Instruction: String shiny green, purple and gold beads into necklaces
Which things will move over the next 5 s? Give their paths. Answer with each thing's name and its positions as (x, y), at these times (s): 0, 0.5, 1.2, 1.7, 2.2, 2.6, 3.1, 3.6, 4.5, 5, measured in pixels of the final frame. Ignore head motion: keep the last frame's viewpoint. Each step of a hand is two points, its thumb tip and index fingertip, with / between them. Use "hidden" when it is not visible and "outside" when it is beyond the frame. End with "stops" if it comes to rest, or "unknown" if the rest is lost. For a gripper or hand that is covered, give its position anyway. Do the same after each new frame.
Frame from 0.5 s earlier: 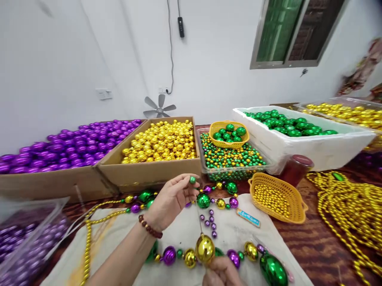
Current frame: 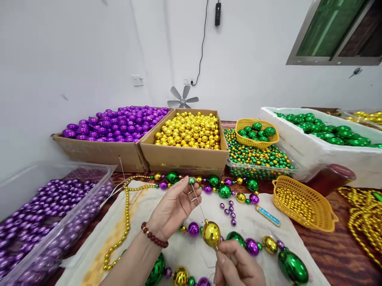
small green bead: (192, 181) (192, 186) hidden hidden hidden hidden hidden hidden (150, 216) (147, 215)
long beading needle: hidden hidden hidden (256, 179) (238, 145) (217, 133) (201, 147) (199, 150) (193, 150) (184, 144)
left hand: (190, 180)/(192, 181) (191, 185)/(195, 181) (233, 219)/(235, 233) (229, 192)/(225, 201) (184, 187)/(187, 189) (163, 206)/(167, 208) (157, 206)/(161, 210) (153, 209)/(156, 212) (148, 211)/(150, 216) (163, 190)/(170, 185)

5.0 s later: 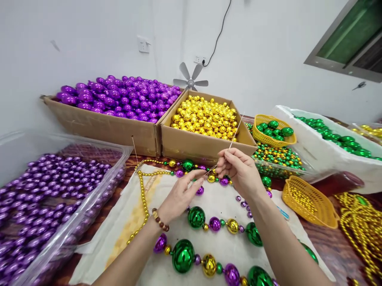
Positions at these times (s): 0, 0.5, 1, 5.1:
long beading needle: (236, 133) hidden hidden (237, 211)
left hand: (199, 180)/(203, 175) (178, 180)/(179, 184) (192, 181)/(192, 188) (10, 76)/(22, 77)
right hand: (227, 153)/(221, 155) (240, 196)/(242, 203) (204, 191)/(199, 181) (107, 194)/(107, 212)

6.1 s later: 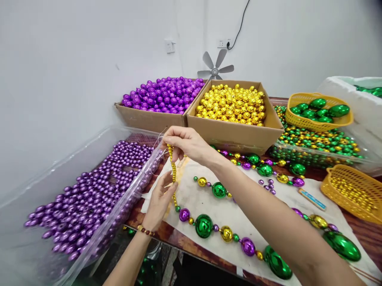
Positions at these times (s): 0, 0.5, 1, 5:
green, purple and gold bead necklace: (226, 234) (226, 247) (225, 241) (239, 244)
left hand: (176, 182)/(174, 171) (193, 198)/(198, 197) (197, 199)/(203, 198) (183, 190)/(183, 189)
right hand: (163, 139)/(166, 146) (146, 84)/(146, 93) (165, 85)/(166, 90) (312, 196)/(303, 187)

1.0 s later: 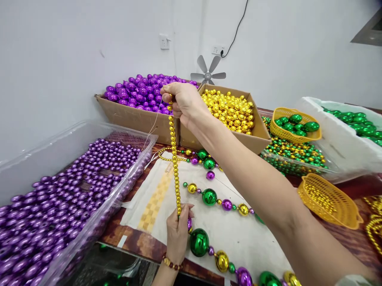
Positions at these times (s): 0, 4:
green, purple and gold bead necklace: (222, 261) (230, 257)
left hand: (188, 209)/(194, 208) (174, 200)/(174, 199)
right hand: (164, 86)/(165, 91) (294, 204)/(286, 196)

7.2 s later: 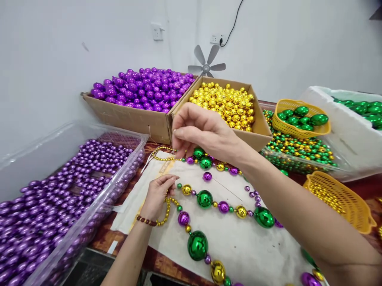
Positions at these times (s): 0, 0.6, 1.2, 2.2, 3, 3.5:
green, purple and gold bead necklace: (218, 271) (199, 243) stops
left hand: (177, 178)/(179, 178) (181, 187)/(184, 187) (174, 185)/(175, 190) (177, 185)/(180, 185) (180, 187)/(181, 189) (180, 181)/(183, 177)
right hand: (178, 131)/(178, 132) (148, 99)/(149, 98) (182, 181)/(180, 184) (180, 185)/(178, 189) (183, 182)/(178, 183) (184, 178)/(184, 181)

